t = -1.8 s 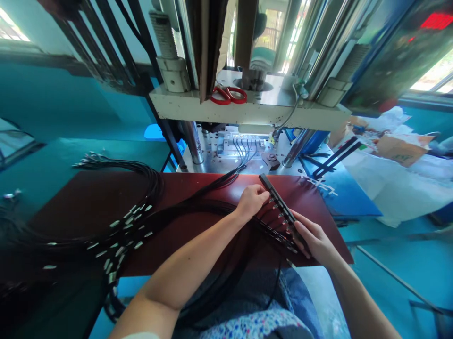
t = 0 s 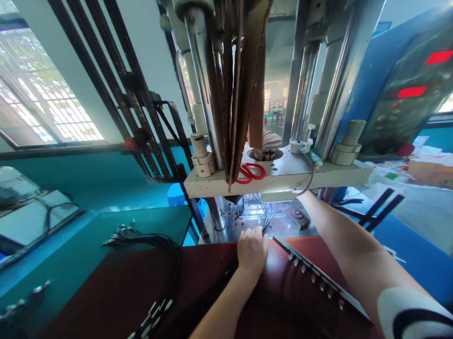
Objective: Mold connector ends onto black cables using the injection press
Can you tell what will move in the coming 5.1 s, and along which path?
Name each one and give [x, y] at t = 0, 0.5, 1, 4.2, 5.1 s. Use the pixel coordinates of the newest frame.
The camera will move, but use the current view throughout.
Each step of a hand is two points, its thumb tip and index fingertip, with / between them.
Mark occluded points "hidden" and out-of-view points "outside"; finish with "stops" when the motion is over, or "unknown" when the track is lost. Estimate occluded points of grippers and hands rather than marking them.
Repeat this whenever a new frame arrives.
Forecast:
slotted metal fixture bar: [320, 275] [320, 275] [320, 275] [320, 275] [282, 225]
slotted metal fixture bar: hidden [269, 215] [333, 222] [340, 264] [340, 264]
bundle of black cables: [234, 266] [305, 284] outside hidden hidden
bundle of black cables: [285, 299] [285, 299] [285, 299] outside outside
left hand: [262, 236]/[263, 235] [305, 254]/[313, 253] outside outside outside

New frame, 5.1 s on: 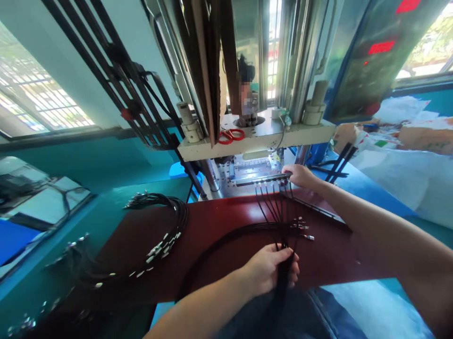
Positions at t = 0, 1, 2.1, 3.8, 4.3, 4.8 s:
bundle of black cables: [283, 264] [265, 206] [268, 212] [268, 221] stops
left hand: [292, 249]/[296, 258] [268, 191]/[269, 197] [257, 171]/[258, 169] [259, 168]/[261, 165] [247, 171]/[249, 164] [252, 170]/[253, 164]
right hand: [290, 178]/[283, 178] [263, 156]/[264, 155] [268, 170]/[267, 171] unknown

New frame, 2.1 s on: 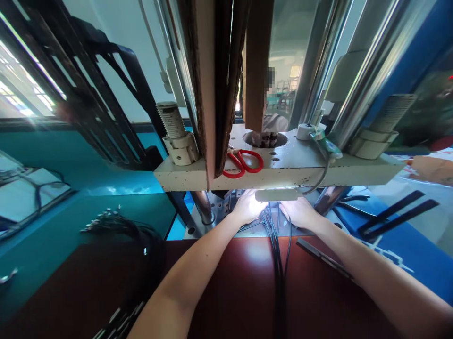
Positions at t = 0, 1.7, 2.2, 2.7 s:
bundle of black cables: [279, 268] [279, 286] stops
left hand: [266, 203]/[267, 199] [270, 199]/[271, 194] [253, 202]/[256, 192] [260, 201]/[261, 192]

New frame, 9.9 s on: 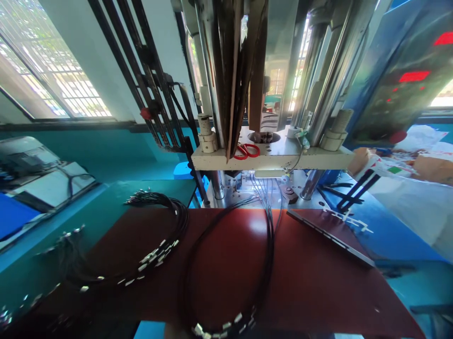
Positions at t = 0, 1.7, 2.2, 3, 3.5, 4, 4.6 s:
slotted metal fixture bar: [330, 237] [330, 237] [330, 237] [330, 237] [318, 233] [326, 243] [328, 248]
bundle of black cables: [265, 278] [265, 278] [261, 273] [256, 301] [244, 315] [241, 324] [229, 336]

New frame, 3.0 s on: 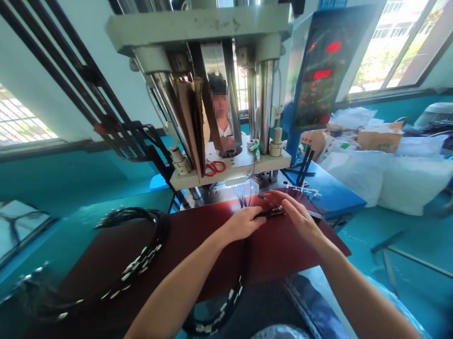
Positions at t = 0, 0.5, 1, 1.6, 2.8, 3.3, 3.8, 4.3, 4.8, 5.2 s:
slotted metal fixture bar: [310, 212] [285, 205] [291, 211] [291, 214] [293, 215] [292, 215] [291, 214] [291, 214] [287, 214] [293, 215]
bundle of black cables: [242, 273] [234, 288] [232, 296] [224, 309] [227, 306] [229, 304] [233, 297] [233, 299] [233, 297] [237, 291]
left hand: [267, 219]/[268, 223] [283, 213]/[279, 221] [285, 217]/[280, 223] [292, 230]/[289, 233] [293, 229]/[291, 229] [293, 227]/[289, 231] [281, 213]/[282, 218] [292, 218]/[285, 224] [291, 217]/[285, 224] [283, 203]/[280, 207]
right hand: [281, 198]/[269, 191] [296, 211]/[292, 200] [298, 227]/[301, 229] [297, 217]/[292, 225] [299, 220]/[290, 220] [298, 220]/[288, 219] [297, 220]/[288, 218] [297, 220]/[291, 210] [294, 221]/[288, 210] [298, 221]/[293, 210]

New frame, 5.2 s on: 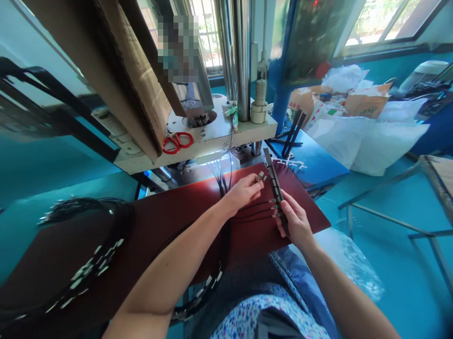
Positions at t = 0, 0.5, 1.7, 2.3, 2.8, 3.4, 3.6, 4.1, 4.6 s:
slotted metal fixture bar: [277, 191] [278, 192] [275, 191] [271, 191] [271, 193] [266, 193] [269, 194] [271, 193] [262, 192]
bundle of black cables: [219, 268] [221, 268] [220, 265] [220, 264] [221, 261] [223, 260] [222, 260] [222, 257] [223, 256]
left hand: [266, 183]/[262, 187] [274, 193]/[268, 198] [269, 187]/[263, 191] [265, 187]/[258, 186] [258, 179]/[254, 184] [261, 181]/[257, 185] [258, 174]/[255, 176] [259, 178]/[254, 182] [255, 180]/[251, 185]
right hand: [282, 201]/[277, 188] [283, 201]/[278, 188] [281, 202]/[277, 188] [277, 202]/[273, 189] [279, 202]/[273, 190] [273, 203]/[268, 190] [275, 202]/[270, 190] [278, 203]/[272, 190] [267, 204]/[264, 193]

